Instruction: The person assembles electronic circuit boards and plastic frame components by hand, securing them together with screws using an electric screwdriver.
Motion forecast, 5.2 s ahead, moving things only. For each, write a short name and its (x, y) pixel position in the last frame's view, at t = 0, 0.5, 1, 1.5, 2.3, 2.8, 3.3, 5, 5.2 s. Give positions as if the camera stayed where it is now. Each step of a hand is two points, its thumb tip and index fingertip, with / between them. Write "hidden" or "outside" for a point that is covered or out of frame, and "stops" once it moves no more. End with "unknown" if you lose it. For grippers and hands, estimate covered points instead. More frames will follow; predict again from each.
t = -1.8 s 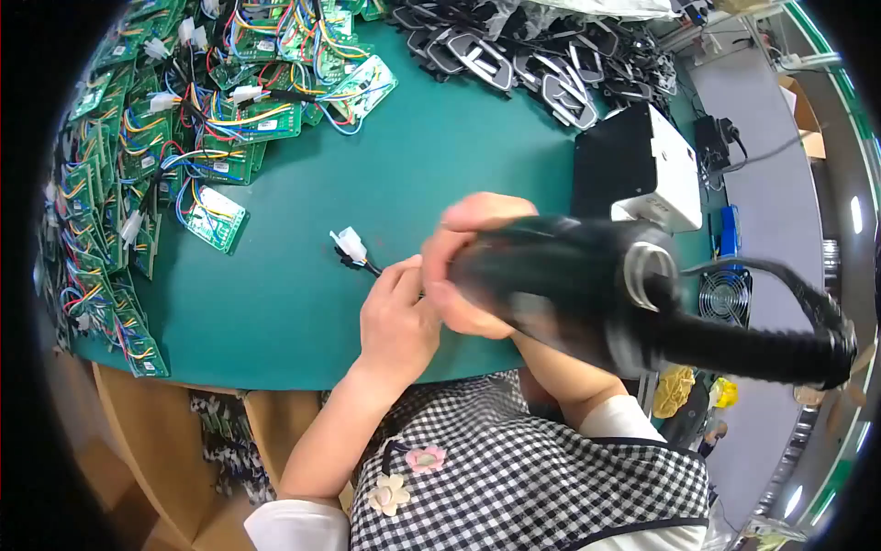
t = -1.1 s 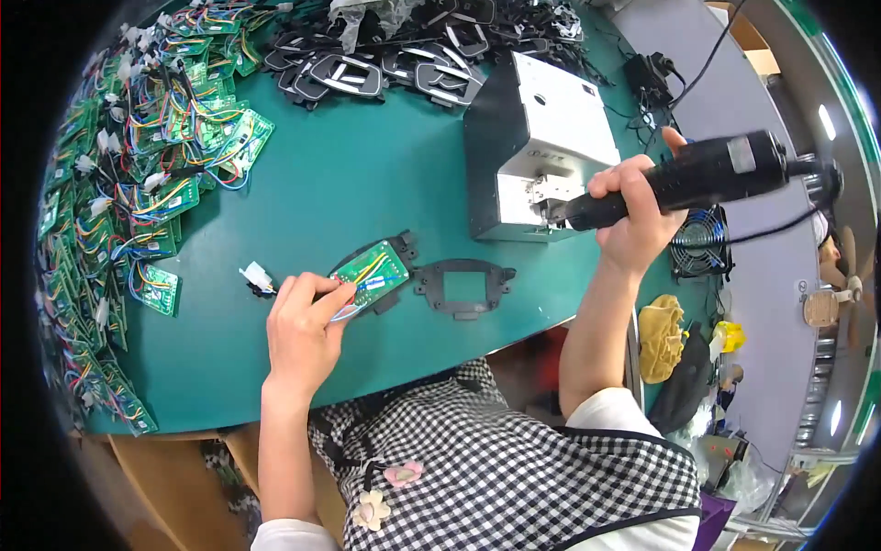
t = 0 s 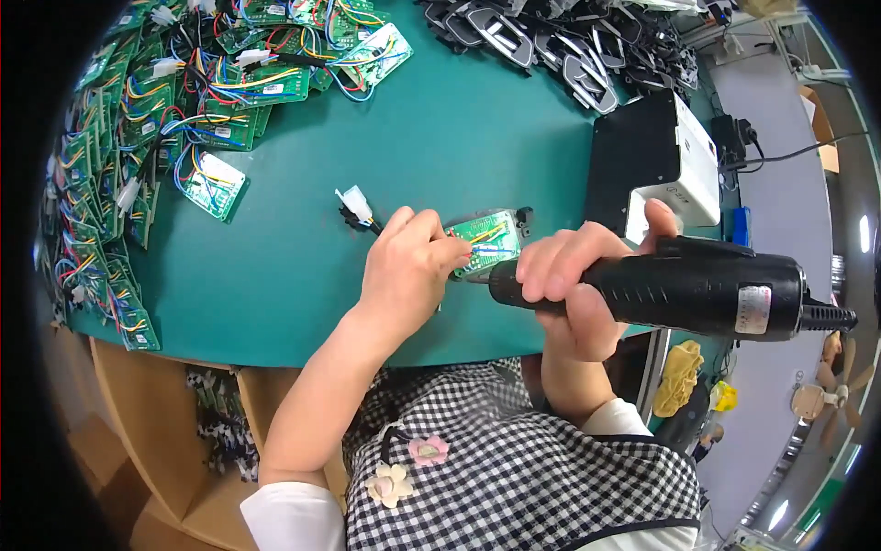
black electric screwdriver: (654, 288) (752, 274) (674, 318) (639, 268) (660, 298) (752, 306) (749, 277) (677, 257) (699, 292)
green circuit board in black frame: (485, 241) (474, 238) (476, 235) (477, 233) (458, 185) stops
black plastic frame: (588, 283) (588, 283) (588, 283) (588, 283) (588, 283) (588, 283) (588, 283) (525, 292) (530, 291)
green circuit board with wires: hidden hidden hidden hidden hidden (309, 52) hidden (492, 299) (497, 294)
left hand: (456, 258)/(459, 253) (427, 255)/(434, 242) (440, 248)/(444, 239) (450, 256)/(457, 252) (410, 176)/(407, 153) (339, 88)/(316, 60) unknown
right hand: (572, 293)/(653, 179) (732, 247)/(765, 236) (628, 311)/(697, 234) (493, 276)/(555, 176) (604, 274)/(652, 239) (745, 297)/(769, 257) (707, 258)/(738, 210) (577, 271)/(619, 206) (621, 281)/(679, 228)

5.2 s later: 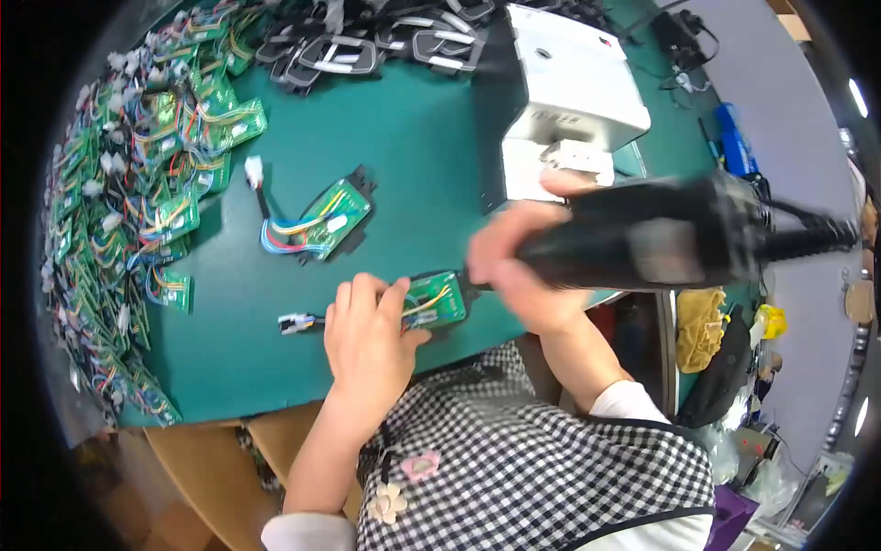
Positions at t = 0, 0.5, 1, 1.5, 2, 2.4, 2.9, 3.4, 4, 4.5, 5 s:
black electric screwdriver: (633, 238) (708, 186) (582, 238) (638, 270) (652, 347) (651, 334) (602, 252) (746, 223) (590, 200) (460, 144) (715, 143)
black plastic frame: (435, 295) (427, 297) (428, 298) (435, 288) (421, 305) (421, 305) (428, 297) (444, 276) (440, 285) (442, 303) (442, 271)
green circuit board with wires: (429, 300) (420, 297) (426, 300) (425, 291) (414, 309) (414, 309) (423, 300) (436, 279) (436, 280) (434, 294) (436, 273)
left hand: (413, 340)/(402, 286) (407, 334)/(392, 281) (414, 333)/(399, 283) (452, 331)/(453, 310) (418, 354)/(433, 341) (457, 378)/(426, 330) (406, 336)/(397, 285) (417, 317)/(409, 275) (425, 312)/(416, 288) (428, 313)/(420, 287) (407, 301)/(413, 277)
right hand: (512, 259)/(563, 161) (618, 186)/(665, 106) (459, 295)/(483, 209) (563, 295)/(614, 177) (673, 372)/(705, 243) (651, 345)/(675, 228) (485, 289)/(535, 184) (685, 195)/(743, 132) (454, 233)/(535, 113) (372, 253)/(371, 169) (636, 131)/(682, 80)

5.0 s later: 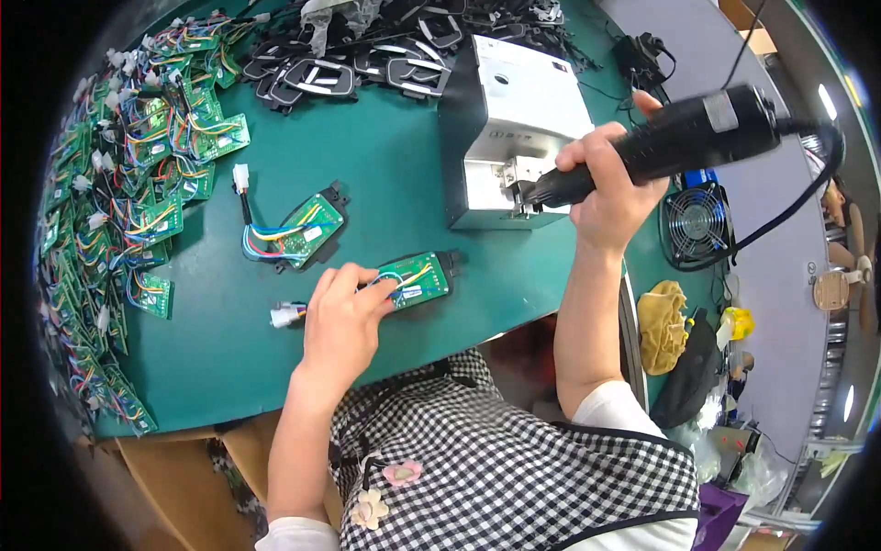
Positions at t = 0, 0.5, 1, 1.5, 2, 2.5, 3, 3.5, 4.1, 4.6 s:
black electric screwdriver: (661, 145) (532, 278) (470, 258) (611, 263) (545, 224) (568, 232) (579, 215) (672, 196) (606, 197) (536, 172)
black plastic frame: (416, 278) (416, 275) (372, 246) (326, 213) (301, 214) stops
green circuit board with wires: (410, 280) (411, 276) (386, 278) (317, 212) (293, 216) stops
black plastic frame: (321, 79) (321, 79) (321, 79) (321, 79) (321, 81) (398, 268) (380, 269) (380, 269) (393, 260) (393, 264)
green circuit board with wires: (151, 295) (151, 295) (151, 295) (151, 295) (151, 295) (151, 295) (153, 298) (89, 320) (378, 273) (387, 262)
left hand: (383, 308)/(388, 284) (379, 296)/(396, 280) (381, 303)/(400, 290) (294, 248)/(297, 234) (289, 129)/(302, 102) (372, 263)/(373, 251) (151, 314)/(148, 268) (92, 347)/(89, 282) (378, 310)/(362, 257) (386, 302)/(369, 253)
right hand: (588, 140)/(631, 94) (452, 293)/(522, 190) (372, 316)/(364, 221) (545, 280)/(595, 171) (467, 245)/(503, 181) (514, 248)/(563, 164) (531, 238)/(578, 158) (605, 181)/(655, 122) (543, 195)/(597, 127) (427, 196)/(479, 122)

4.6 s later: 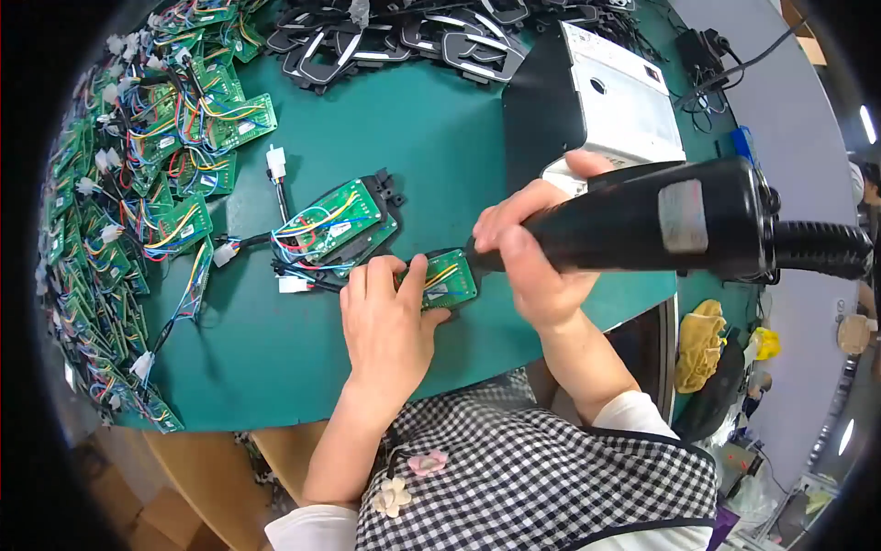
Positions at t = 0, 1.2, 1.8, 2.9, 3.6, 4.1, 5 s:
black electric screwdriver: (633, 220) (645, 276) (775, 276) (493, 195) (693, 273) (738, 283) (552, 303)
black plastic frame: (443, 273) (446, 286) (443, 283) hidden (444, 288) (445, 287) (439, 297)
green circuit board with wires: (440, 280) (438, 293) (439, 289) (433, 323) (440, 286) (439, 288) (436, 294)
left hand: (434, 314)/(418, 262) (417, 331)/(415, 281) (418, 325)/(420, 288) (433, 330)/(423, 310) (426, 320)/(418, 301) (428, 328)/(418, 307) (435, 327)/(426, 313)
right hand: (502, 228)/(571, 141) (541, 290)/(607, 190) (737, 245)/(777, 194) (367, 273)/(393, 158) (508, 281)/(565, 168) (685, 266)/(752, 155) (430, 306)/(497, 191)

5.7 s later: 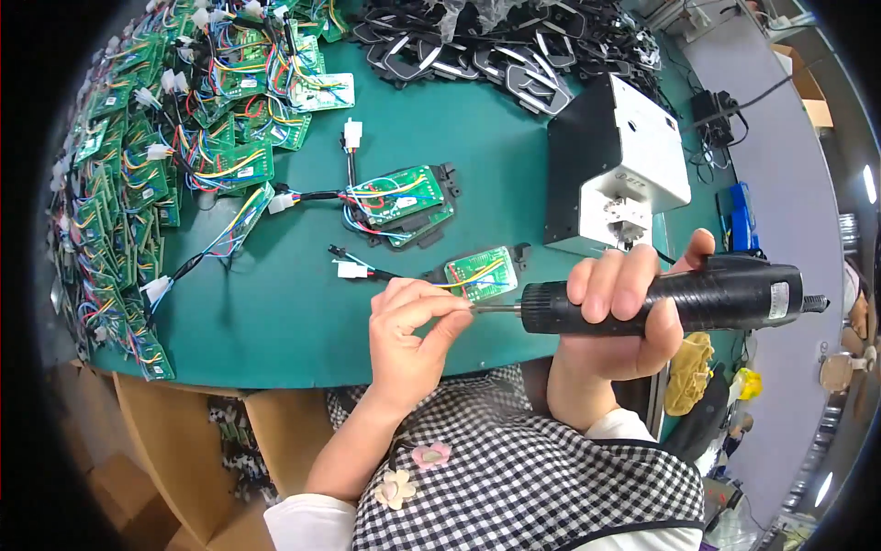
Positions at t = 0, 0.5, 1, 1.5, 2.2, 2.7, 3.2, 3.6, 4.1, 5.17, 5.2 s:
black electric screwdriver: (668, 299) (685, 315) (698, 362) (671, 333) (606, 268) (543, 275) (759, 265) (718, 297) (607, 290) (669, 268) (665, 264)
black plastic frame: (478, 275) (478, 275) (478, 275) (478, 275) (471, 285) (478, 278) (484, 272) (484, 268) (485, 261) (418, 194) (415, 193)
green circuit board with wires: (480, 274) (480, 274) (480, 274) (480, 274) (468, 281) (473, 276) (479, 271) (478, 266) (479, 263) (407, 191) (404, 190)
left hand: (470, 318)/(467, 308) (478, 349)/(479, 347) (462, 316)/(474, 323) (476, 335)/(478, 338) (455, 309)/(448, 290) (445, 301)/(437, 285) (447, 299)/(451, 270) (447, 272)/(448, 264) (462, 278)/(458, 271) (380, 209)/(368, 176) (384, 206)/(372, 166)
right hand: (673, 313)/(704, 220) (681, 324)/(705, 246) (700, 373)/(733, 296) (665, 342)/(695, 260) (489, 260)/(570, 183) (437, 305)/(437, 218) (727, 237)/(762, 212) (686, 286)/(726, 227) (512, 292)/(585, 207) (610, 281)/(640, 207) (609, 277)/(636, 207)

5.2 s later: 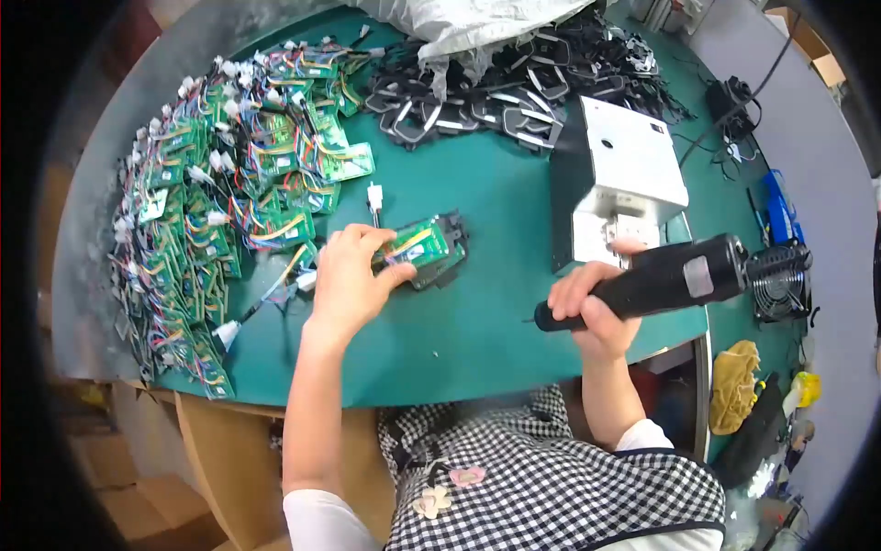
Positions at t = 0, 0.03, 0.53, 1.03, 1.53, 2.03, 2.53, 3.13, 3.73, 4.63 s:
black electric screwdriver: (650, 284) (647, 281) (646, 285) (668, 325) (681, 316) (740, 272) (728, 222) (650, 264) (754, 268) (649, 298)
black plastic frame: hidden hidden (393, 112) (492, 329) (504, 327) (504, 327) (504, 327) (508, 319) stops
green circuit board with wires: hidden hidden hidden hidden hidden (220, 259) (471, 320) (502, 327) stops
left hand: (398, 263)/(385, 237) (400, 261)/(386, 228) (383, 125)/(377, 114) (465, 312)/(459, 297) (280, 250)/(271, 204) (260, 285)/(212, 239) (459, 349)/(457, 302) (489, 354)/(491, 311) stops
right hand: (585, 305)/(615, 228) (585, 302)/(614, 229) (587, 302)/(614, 244) (624, 320)/(665, 265) (633, 312)/(668, 271) (673, 257)/(719, 200) (673, 234)/(696, 158) (576, 273)/(625, 207) (729, 248)/(769, 200) (552, 336)/(581, 252)

